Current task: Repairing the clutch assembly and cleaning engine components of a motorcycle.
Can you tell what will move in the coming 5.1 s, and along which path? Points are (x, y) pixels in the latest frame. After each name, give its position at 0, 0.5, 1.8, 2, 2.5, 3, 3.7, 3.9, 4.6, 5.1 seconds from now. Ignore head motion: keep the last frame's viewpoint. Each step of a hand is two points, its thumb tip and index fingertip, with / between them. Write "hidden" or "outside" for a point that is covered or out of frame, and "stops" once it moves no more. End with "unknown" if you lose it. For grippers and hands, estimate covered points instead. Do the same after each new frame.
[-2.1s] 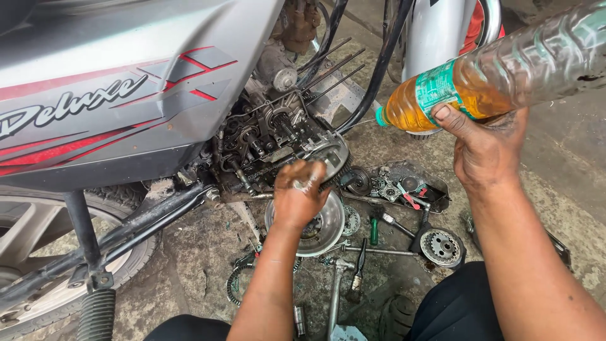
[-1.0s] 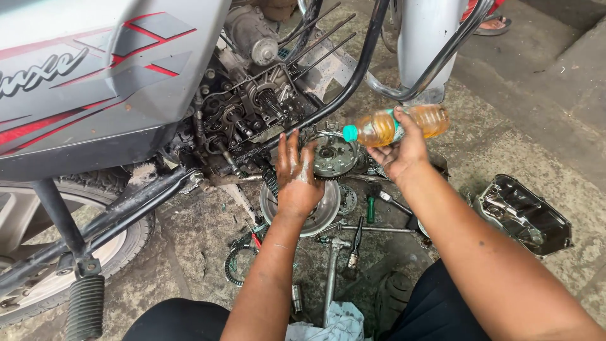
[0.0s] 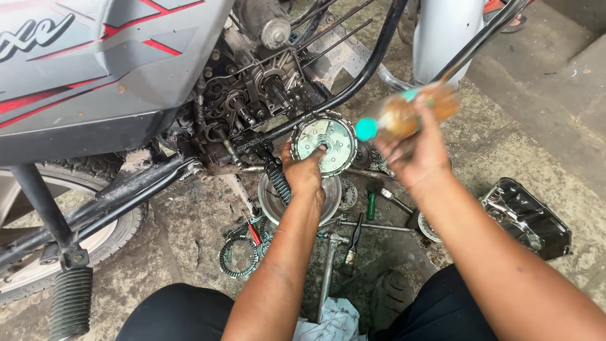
clear plastic bottle with green cap and amber liquid: (412, 114) (485, 55) (497, 86) (487, 87) (484, 64) (499, 50) (408, 221) (403, 236) (397, 248) (415, 254)
round metal clutch basket with gear: (323, 144) (320, 133) (314, 127) (312, 126) (310, 125) (306, 125) (303, 135) (298, 132) (296, 138) (302, 137)
wide black-handled paintbrush: (392, 198) (392, 198) (392, 198) (392, 198) (392, 198) (392, 198) (392, 198) (392, 198) (392, 198) (383, 179)
left hand: (323, 146)/(295, 134) (318, 137)/(289, 121) (311, 130)/(285, 104) (303, 132)/(283, 96) (298, 135)/(285, 96) (297, 130)/(278, 97) (300, 137)/(275, 112) (296, 137)/(269, 114) (296, 141)/(270, 118) (301, 138)/(275, 117)
right hand: (423, 96)/(405, 105) (415, 92)/(502, 52) (405, 119)/(486, 71) (395, 128)/(457, 76) (399, 112)/(468, 64) (433, 85)/(523, 53) (417, 233)/(416, 212) (415, 245)/(411, 230) (398, 246)/(392, 232) (389, 202)/(398, 188)

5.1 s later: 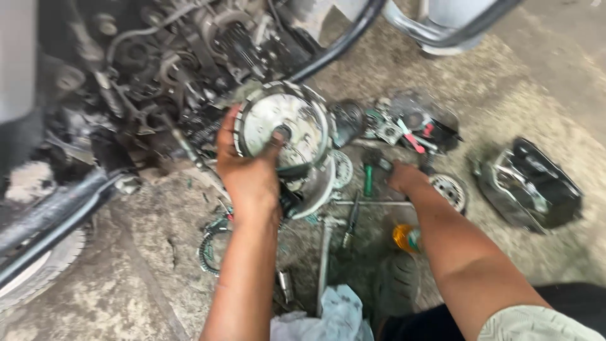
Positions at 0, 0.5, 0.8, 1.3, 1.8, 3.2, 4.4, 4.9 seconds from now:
round metal clutch basket with gear: (283, 130) (282, 139) (287, 129) (290, 126) (294, 134) (275, 110) (296, 118) (289, 117)
wide black-handled paintbrush: (383, 163) (402, 139) (357, 137) (308, 137) (303, 168) (296, 167) (275, 113) (276, 118)
left hand: (281, 132)/(241, 104) (278, 140)/(240, 113) (284, 130)/(244, 107) (290, 136)/(243, 107) (288, 139)/(242, 113) (241, 121)/(237, 116) (206, 135)/(256, 103) (217, 117)/(253, 107)
right hand: (385, 179)/(394, 163) (398, 151)/(394, 132) (380, 145)/(359, 121) (355, 154)/(337, 135) (342, 170)/(314, 138) (353, 177)/(313, 156) (346, 118)/(291, 122) (337, 126)/(298, 117)

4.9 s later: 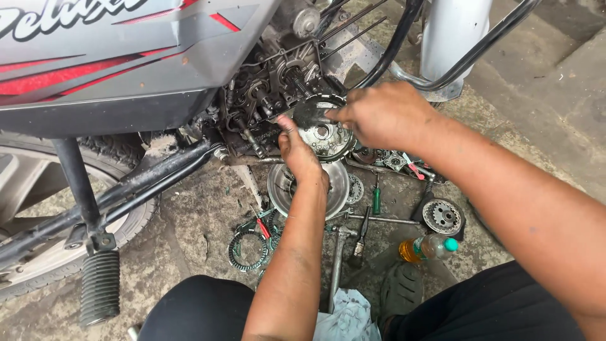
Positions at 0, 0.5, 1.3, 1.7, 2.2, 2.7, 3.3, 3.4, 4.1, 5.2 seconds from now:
clear plastic bottle with green cap and amber liquid: (426, 248) (426, 248) (426, 248) (426, 248) (426, 248) (426, 248) (426, 248) (422, 232) (447, 149) outside
wide black-handled paintbrush: (324, 115) (354, 126) (336, 118) (343, 124) (367, 115) (424, 153) (403, 165) stops
left hand: (278, 121)/(296, 123) (322, 130)/(297, 122) (324, 121)/(297, 116) (323, 126)/(295, 119) (324, 128)/(297, 119) (322, 128)/(294, 121) (323, 131)/(296, 121) (324, 130)/(296, 121) (319, 131)/(291, 126) (328, 127)/(301, 118)
right hand: (359, 125)/(334, 120) (374, 137)/(363, 129) (353, 131)/(343, 113) (362, 133)/(347, 111) (375, 131)/(370, 112) (420, 163)/(420, 148) (400, 211)/(415, 206) (398, 227)/(413, 222) (444, 157)/(437, 162) (465, 73)/(514, 27)

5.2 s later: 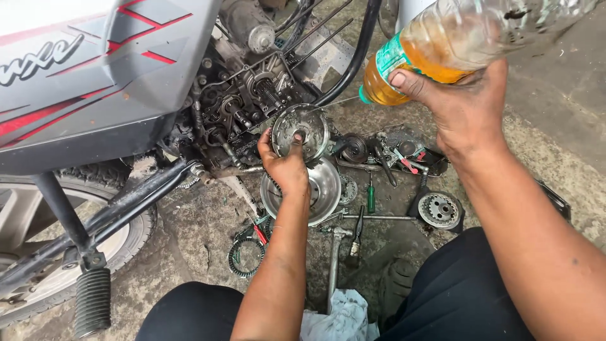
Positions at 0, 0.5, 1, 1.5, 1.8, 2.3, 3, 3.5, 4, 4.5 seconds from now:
clear plastic bottle with green cap and amber liquid: (473, 38) (462, 44) (444, 48) (422, 54) (421, 56) (416, 60) (400, 57) (401, 60) (398, 62) (369, 68)
round metal clutch basket with gear: (300, 133) (306, 132) (310, 125) (307, 124) (308, 122) (303, 115) (307, 113) (306, 109) (295, 107) (292, 106)
left hand: (299, 134)/(272, 128) (304, 133)/(278, 120) (307, 130)/(281, 120) (304, 129)/(281, 119) (305, 126)/(277, 109) (299, 123)/(277, 93) (296, 124)/(289, 93) (295, 120)/(278, 95) (295, 110)/(260, 93) (286, 115)/(267, 105)
right hand: (395, 78)/(437, 28) (388, 86)/(431, 28) (384, 81)/(434, 26) (368, 92)/(415, 32) (366, 97)/(409, 37) (372, 99)/(416, 44) (369, 101)/(415, 46) (372, 98)/(418, 41) (380, 93)/(416, 35) (369, 103)/(410, 39)

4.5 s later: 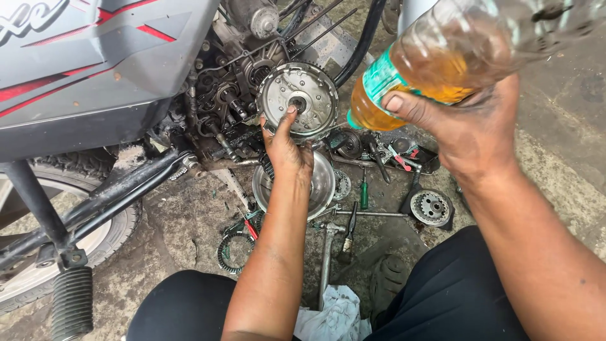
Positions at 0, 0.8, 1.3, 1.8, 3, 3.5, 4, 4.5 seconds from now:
clear plastic bottle with green cap and amber liquid: (459, 52) (489, 36) (486, 56) (450, 65) (392, 65) (432, 57) (451, 49) (430, 59)
round metal clutch basket with gear: (298, 100) (301, 122) (303, 116) (305, 122) (300, 124) (304, 125) (303, 126) (311, 128)
left hand: (293, 110)/(271, 98) (296, 126)/(269, 116) (294, 127)/(275, 98) (303, 124)/(278, 106) (296, 128)/(273, 111) (302, 129)/(280, 107) (296, 134)/(271, 108) (301, 134)/(278, 107)
right hand: (396, 98)/(444, 31) (428, 81)/(505, 18) (411, 86)/(480, 23) (399, 92)/(447, 43) (350, 109)/(386, 65) (380, 95)/(425, 49) (397, 89)/(453, 42) (376, 93)/(431, 43)

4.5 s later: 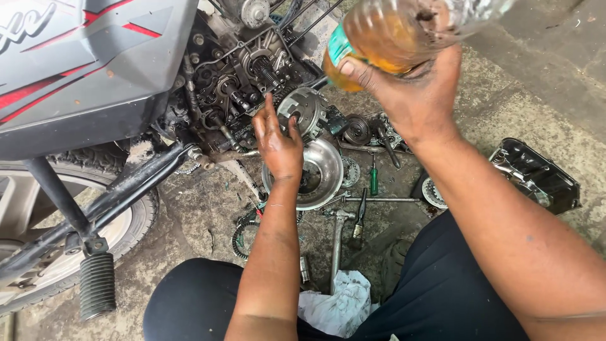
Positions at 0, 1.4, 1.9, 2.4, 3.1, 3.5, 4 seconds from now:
clear plastic bottle with green cap and amber liquid: (402, 33) (446, 20) (440, 19) (427, 16) (442, 17) (429, 23) (412, 25)
round metal clutch basket with gear: (301, 114) (302, 110) (306, 111) (307, 109) (308, 108) (309, 108) (288, 98)
left hand: (293, 121)/(266, 95) (296, 110)/(266, 92) (301, 115)/(286, 104) (301, 111)/(283, 97) (303, 112)/(278, 88) (304, 111)/(278, 88) (283, 102)/(253, 84)
right hand: (350, 73)/(403, 16) (361, 68)/(415, 16) (361, 73)/(400, 26) (352, 82)/(381, 33) (350, 84)/(386, 30) (347, 89)/(385, 25) (352, 88)/(384, 30)

